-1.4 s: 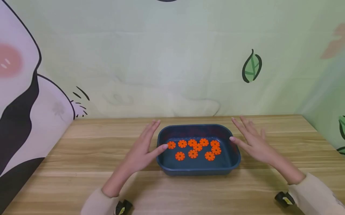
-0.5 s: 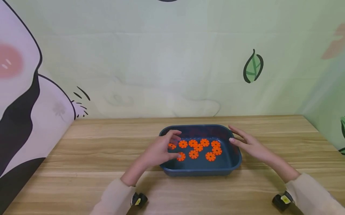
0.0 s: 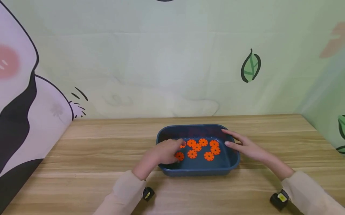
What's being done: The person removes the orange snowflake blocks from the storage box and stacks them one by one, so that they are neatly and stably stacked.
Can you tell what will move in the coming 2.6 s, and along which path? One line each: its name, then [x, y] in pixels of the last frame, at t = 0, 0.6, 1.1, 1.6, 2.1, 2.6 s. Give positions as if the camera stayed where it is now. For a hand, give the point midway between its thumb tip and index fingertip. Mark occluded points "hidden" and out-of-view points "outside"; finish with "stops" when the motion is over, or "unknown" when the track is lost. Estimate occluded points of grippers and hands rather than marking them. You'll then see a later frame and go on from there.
left hand: [180, 148] [176, 154] [177, 155] [177, 156] [180, 153] [182, 152]

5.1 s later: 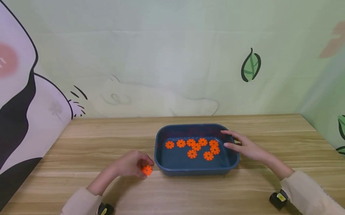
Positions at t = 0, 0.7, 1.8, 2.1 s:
left hand: [149, 166] [156, 151] [192, 145] [193, 149]

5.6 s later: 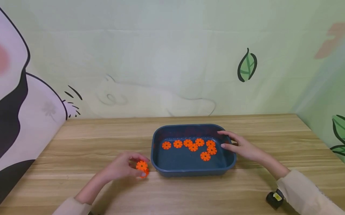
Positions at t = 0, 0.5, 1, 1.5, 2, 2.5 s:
left hand: [148, 164] [149, 168] [149, 169] [148, 160] [162, 149] [184, 146]

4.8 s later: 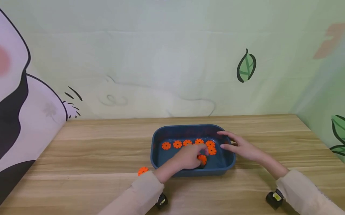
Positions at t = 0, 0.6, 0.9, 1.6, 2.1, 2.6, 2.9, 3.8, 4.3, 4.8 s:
orange snowflake block: [202, 159] [186, 148] [172, 146] [144, 153] [141, 164] [142, 168] [143, 170] stops
left hand: [201, 155] [186, 147] [174, 145] [149, 151] [145, 160] [147, 166] [147, 168] [146, 160] [155, 149] [172, 143]

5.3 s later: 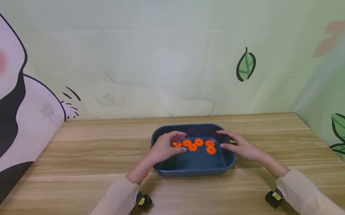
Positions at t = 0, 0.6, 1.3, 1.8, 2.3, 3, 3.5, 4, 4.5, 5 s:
orange snowflake block: [177, 144] [177, 144] [179, 150] [175, 146] [161, 148] [140, 155] [140, 166] [142, 170] [142, 171] [143, 172]
left hand: [183, 140] [180, 143] [180, 150] [179, 146] [166, 147] [148, 153] [147, 163] [148, 168] [149, 169] [147, 160]

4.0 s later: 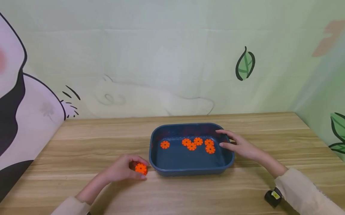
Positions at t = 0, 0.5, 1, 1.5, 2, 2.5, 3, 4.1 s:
orange snowflake block: [165, 145] [165, 145] [165, 145] [165, 145] [165, 145] [165, 145] hidden [172, 146]
left hand: [148, 167] [148, 168] [146, 159] [150, 145] [167, 138] [171, 138] [168, 145] [175, 146]

